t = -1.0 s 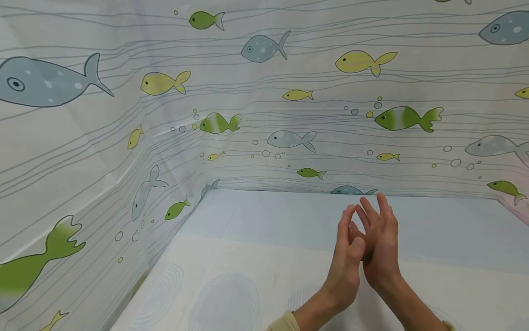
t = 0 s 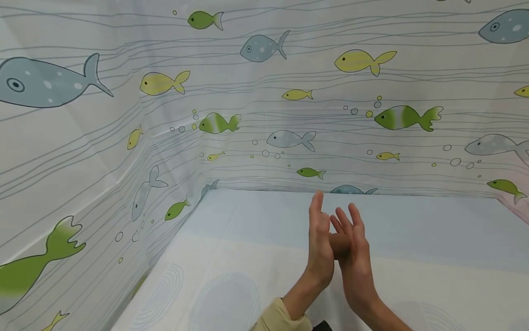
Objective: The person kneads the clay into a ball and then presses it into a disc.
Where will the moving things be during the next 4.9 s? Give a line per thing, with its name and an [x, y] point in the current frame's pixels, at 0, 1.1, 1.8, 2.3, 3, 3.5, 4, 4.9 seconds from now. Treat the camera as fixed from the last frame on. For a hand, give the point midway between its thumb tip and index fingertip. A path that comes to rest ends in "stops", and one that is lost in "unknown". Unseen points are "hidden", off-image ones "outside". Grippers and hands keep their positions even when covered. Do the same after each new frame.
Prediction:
brown lump of clay: [340, 246] [362, 248] [363, 246] [346, 246] [333, 245] [354, 250] [358, 249] [349, 247]
left hand: [318, 202] [346, 217] [349, 217] [330, 206] [311, 198] [338, 212] [344, 216] [335, 210]
right hand: [350, 214] [373, 202] [375, 200] [350, 212] [342, 217] [360, 208] [369, 203] [352, 211]

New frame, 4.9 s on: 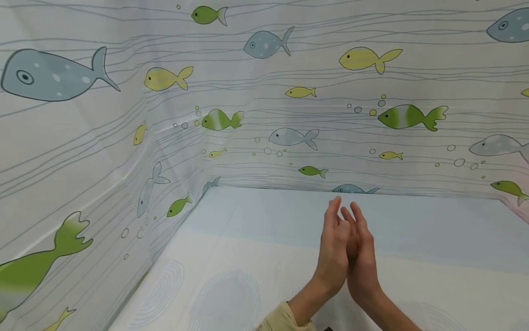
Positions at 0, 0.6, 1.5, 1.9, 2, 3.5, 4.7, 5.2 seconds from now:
brown lump of clay: [352, 246] [338, 241] [367, 248] [364, 248] [360, 250] [333, 244] [365, 246] [349, 247]
left hand: [339, 209] [320, 199] [353, 218] [351, 214] [348, 212] [309, 197] [350, 216] [334, 205]
right hand: [356, 210] [345, 218] [380, 200] [373, 202] [366, 205] [343, 218] [374, 203] [351, 215]

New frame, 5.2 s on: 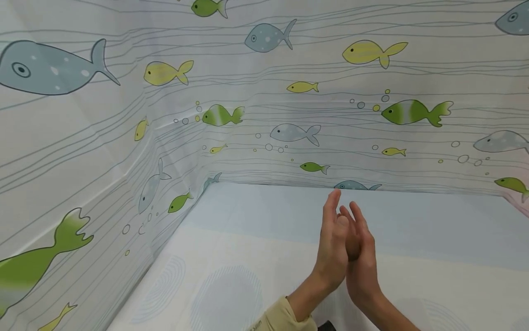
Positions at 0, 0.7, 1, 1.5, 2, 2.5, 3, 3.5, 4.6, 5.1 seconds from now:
brown lump of clay: [352, 245] [337, 241] [337, 240] [365, 243] [366, 244] [367, 244] [341, 238] [337, 239] [364, 240] [361, 240]
left hand: [336, 202] [315, 192] [312, 192] [349, 212] [360, 218] [354, 211] [327, 196] [319, 193] [352, 213] [348, 210]
right hand: [354, 212] [345, 220] [345, 220] [375, 203] [387, 196] [375, 202] [349, 220] [346, 222] [376, 202] [367, 204]

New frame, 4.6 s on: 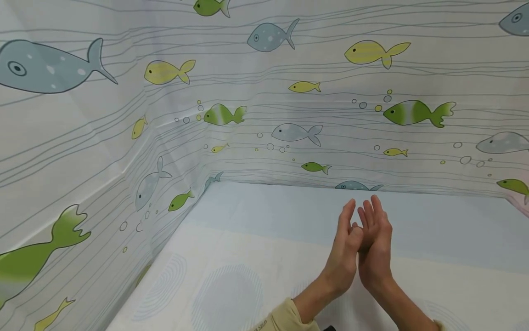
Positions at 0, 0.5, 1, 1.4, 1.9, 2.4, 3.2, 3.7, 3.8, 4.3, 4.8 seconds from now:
brown lump of clay: [365, 241] [361, 241] [343, 236] [337, 236] [336, 236] [325, 233] [330, 234] [349, 230] [354, 232] [376, 260] [377, 280]
left hand: [353, 213] [349, 210] [329, 200] [322, 197] [320, 195] [304, 187] [315, 192] [330, 207] [330, 211] [321, 224] [319, 226]
right hand: [377, 203] [368, 205] [347, 216] [341, 218] [335, 219] [321, 224] [325, 224] [344, 221] [347, 222] [365, 254] [365, 275]

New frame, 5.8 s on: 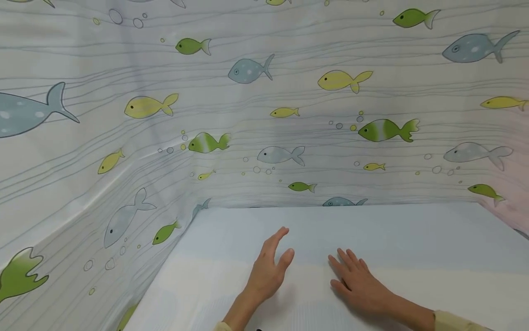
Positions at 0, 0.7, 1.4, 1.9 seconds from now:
left hand: [286, 240] [273, 250] [267, 256] [276, 253]

